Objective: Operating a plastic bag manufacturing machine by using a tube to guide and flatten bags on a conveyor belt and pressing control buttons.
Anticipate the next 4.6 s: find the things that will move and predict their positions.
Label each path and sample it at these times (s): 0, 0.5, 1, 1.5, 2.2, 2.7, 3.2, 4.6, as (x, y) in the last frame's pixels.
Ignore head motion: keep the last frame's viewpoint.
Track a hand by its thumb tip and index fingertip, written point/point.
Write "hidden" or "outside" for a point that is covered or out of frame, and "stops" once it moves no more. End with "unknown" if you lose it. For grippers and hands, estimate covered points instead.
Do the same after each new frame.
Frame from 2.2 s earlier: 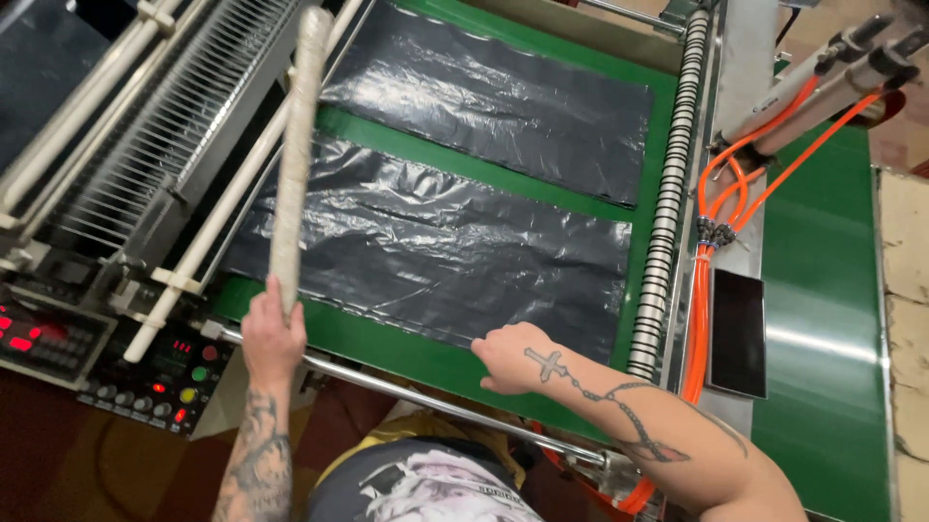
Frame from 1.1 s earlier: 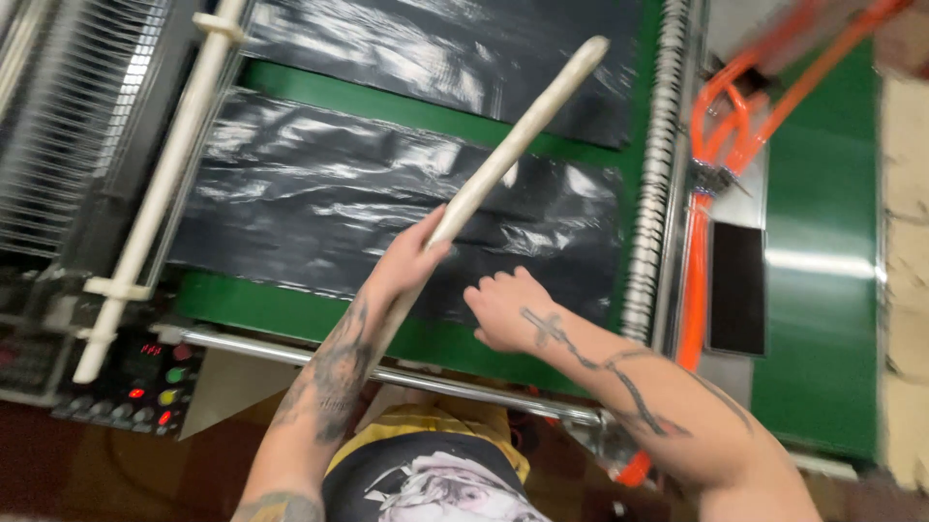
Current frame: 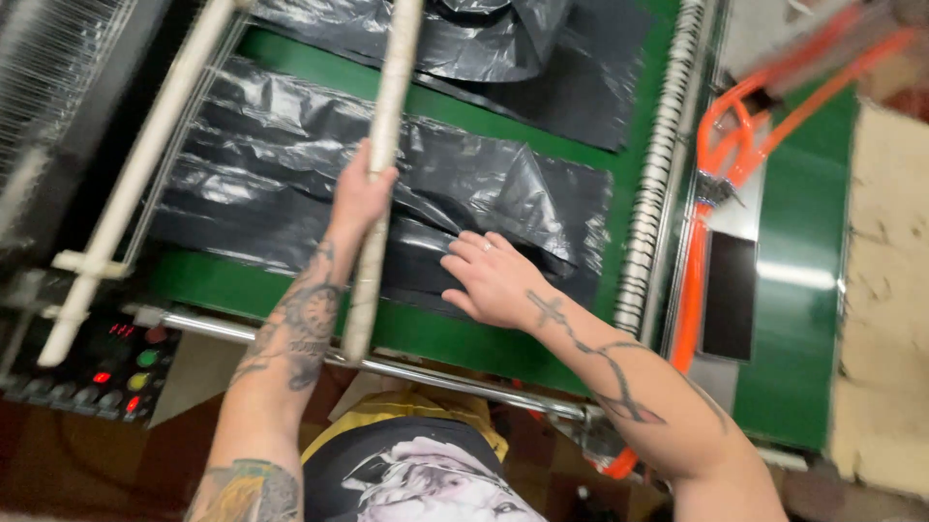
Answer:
long white plastic-wrapped tube: (383, 145) (474, 180) (276, 209) (248, 204) (244, 193) (245, 188) (248, 191) (366, 229)
left hand: (392, 170)/(366, 140) (476, 191)/(474, 163) (277, 303)/(249, 273) (270, 303)/(231, 275) (261, 308)/(225, 276) (261, 307)/(223, 276) (262, 307)/(225, 276) (325, 297)/(323, 257)
right hand: (444, 296)/(447, 262) (495, 295)/(501, 262) (474, 319)/(480, 289) (475, 317)/(485, 290) (468, 323)/(478, 299) (467, 326)/(478, 303) (469, 328)/(479, 306) (471, 336)/(477, 310)

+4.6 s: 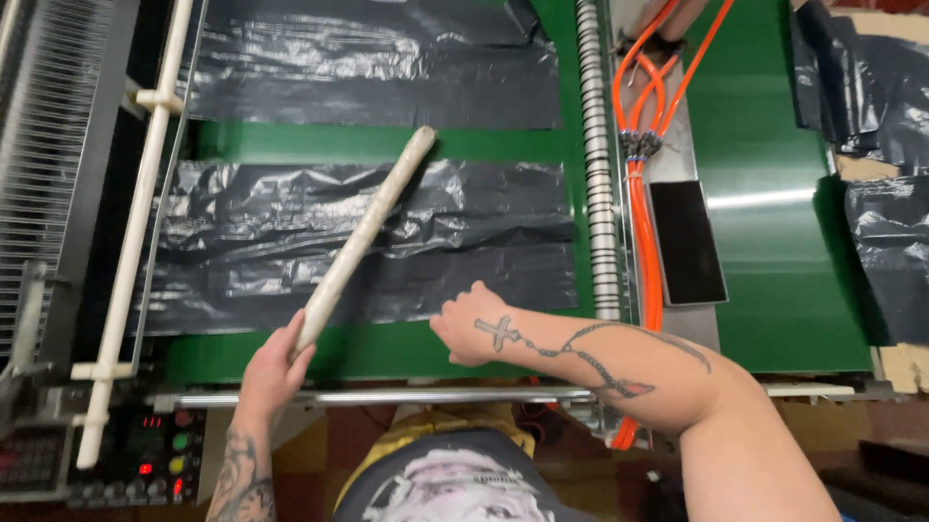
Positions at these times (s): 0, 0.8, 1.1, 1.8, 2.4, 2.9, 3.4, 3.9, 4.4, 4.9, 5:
long white plastic-wrapped tube: (337, 278) (320, 290) (200, 236) (488, 181) (216, 275) (199, 193) (463, 180) (257, 267) (182, 210) (479, 177) (486, 178)
left hand: (312, 351)/(302, 314) (306, 375)/(281, 339) (232, 316)/(194, 293) (486, 178)/(486, 167) (245, 365)/(208, 342) (226, 241)/(187, 218) (463, 182)/(457, 169) (276, 351)/(245, 324) (217, 275)/(176, 249) (483, 180)/(470, 163) (489, 179)/(481, 162)
right hand: (451, 355)/(454, 328) (455, 369)/(455, 339) (423, 360)/(420, 328) (474, 302)/(480, 290) (448, 325)/(461, 299) (417, 361)/(413, 325) (472, 331)/(474, 319) (476, 333)/(477, 326) (431, 353)/(429, 318) (479, 300)/(489, 291) (480, 317)/(483, 305)

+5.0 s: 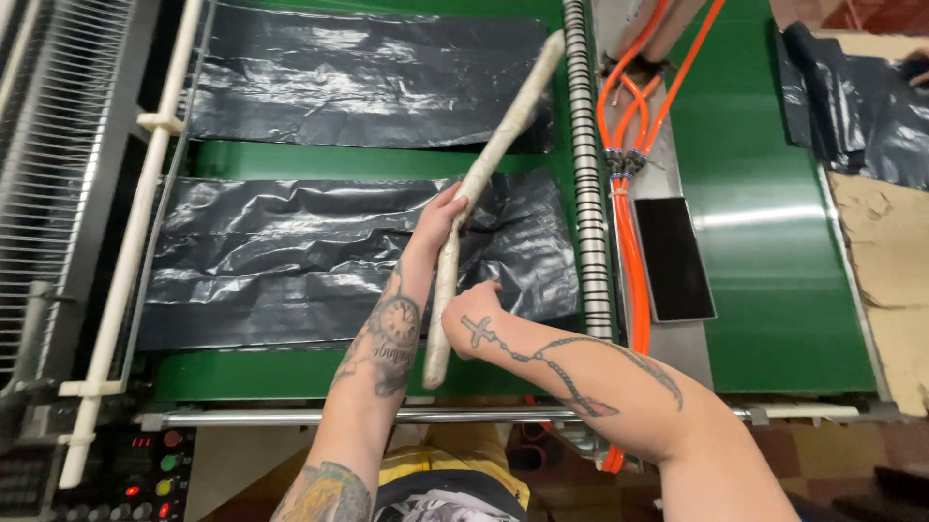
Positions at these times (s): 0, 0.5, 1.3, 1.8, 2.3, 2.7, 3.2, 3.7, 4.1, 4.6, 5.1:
long white plastic-wrapped tube: (464, 199) (258, 311) (323, 200) (404, 230) (174, 295) (163, 231) (462, 218) (311, 312) (150, 265) (402, 188) (319, 248)
left hand: (467, 199)/(459, 183) (269, 393)/(246, 369) (341, 216)/(310, 194) (411, 230)/(401, 209) (223, 368)/(182, 352) (202, 287)/(159, 267) (463, 216)/(460, 204) (306, 391)/(288, 361) (202, 329)/(153, 311) (414, 211)/(395, 190) (317, 309)/(297, 273)
right hand: (462, 337)/(465, 324) (439, 361)/(441, 335) (380, 367)/(378, 337) (456, 341)/(463, 331) (432, 375)/(433, 345) (392, 401)/(383, 373) (462, 347)/(469, 328) (438, 364)/(441, 338) (409, 379)/(405, 350) (448, 316)/(458, 295) (460, 298)/(486, 256)

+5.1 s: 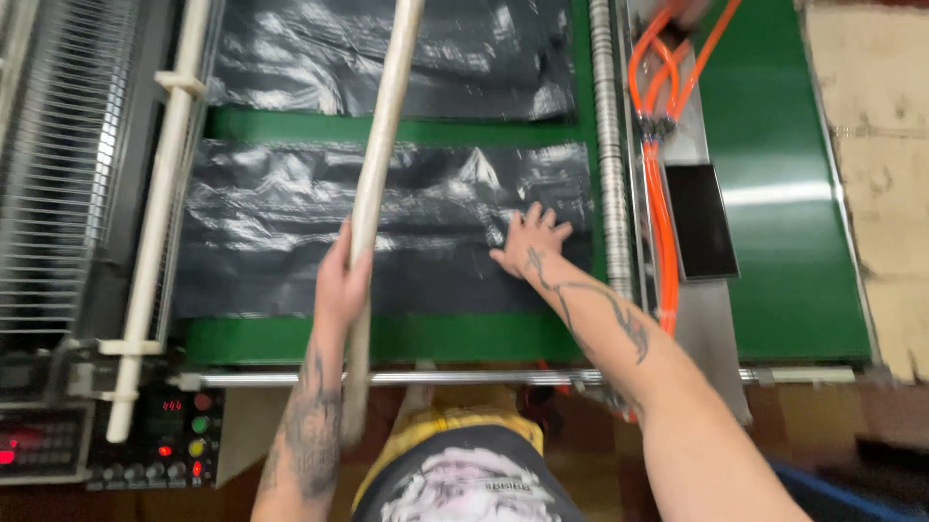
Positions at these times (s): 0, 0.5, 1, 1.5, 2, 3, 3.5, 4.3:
long white plastic-wrapped tube: (369, 196) (188, 243) (386, 145) (414, 190) (197, 227) (478, 177) (247, 235) (437, 144)
left hand: (367, 255)/(347, 220) (239, 304)/(201, 287) (393, 169)/(372, 146) (407, 213)/(397, 189) (241, 299)/(201, 281) (485, 178)/(478, 155) (274, 323)/(244, 301) (442, 159)/(423, 140)
right hand: (494, 253)/(519, 214) (436, 264)/(437, 226) (435, 284)/(434, 256) (491, 264)/(496, 243) (454, 308)/(437, 266) (512, 288)/(522, 259) (493, 285)/(497, 274) (456, 266)/(469, 228)

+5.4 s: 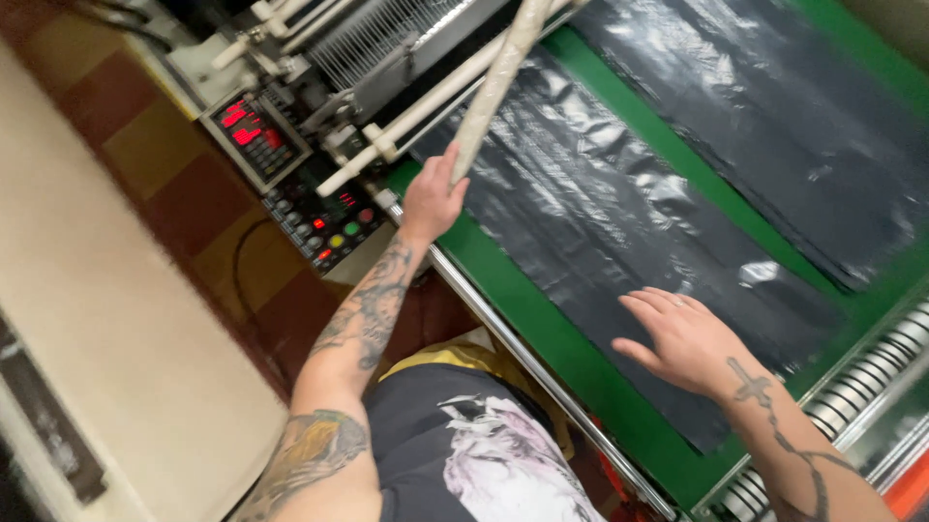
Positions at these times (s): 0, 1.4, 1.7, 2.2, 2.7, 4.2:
long white plastic-wrapped tube: (480, 116) (506, 141) (517, 137) (515, 103) (694, 193) (523, 143)
left hand: (467, 181)/(456, 143) (467, 205)/(465, 168) (473, 205)/(473, 171) (472, 189)/(472, 156) (686, 214)/(683, 182) (479, 208)/(478, 173)
right hand: (617, 347)/(623, 300) (618, 336)/(657, 317) (624, 342)/(650, 333) (606, 338)/(628, 315) (606, 313)/(650, 290) (630, 351)/(644, 337)

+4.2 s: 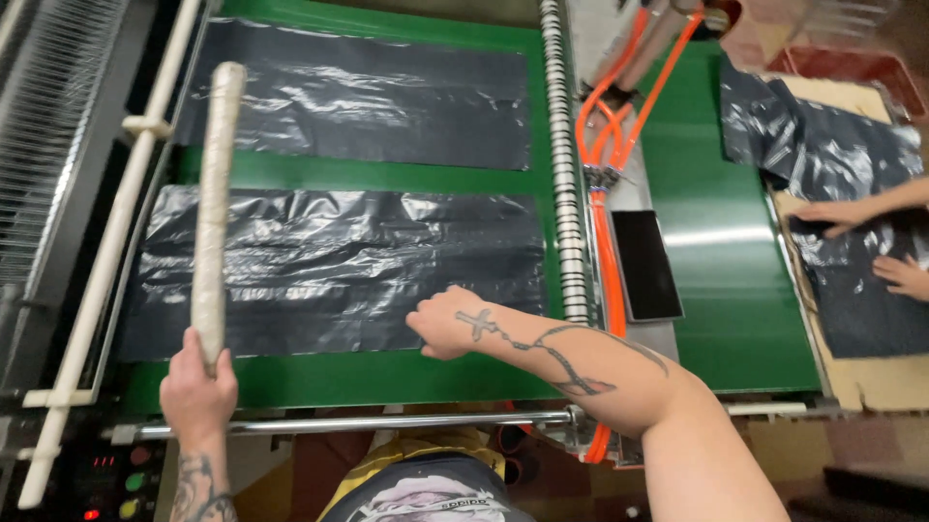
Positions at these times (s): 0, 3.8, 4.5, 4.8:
long white plastic-wrapped tube: (209, 276) (265, 315) (267, 285) (163, 314)
left hand: (223, 355)/(192, 331) (315, 106)/(302, 91) (283, 338)/(256, 308) (204, 393)/(160, 376)
right hand: (423, 350)/(426, 329) (366, 382)/(361, 368) (433, 350)/(442, 320) (407, 369)/(398, 329)

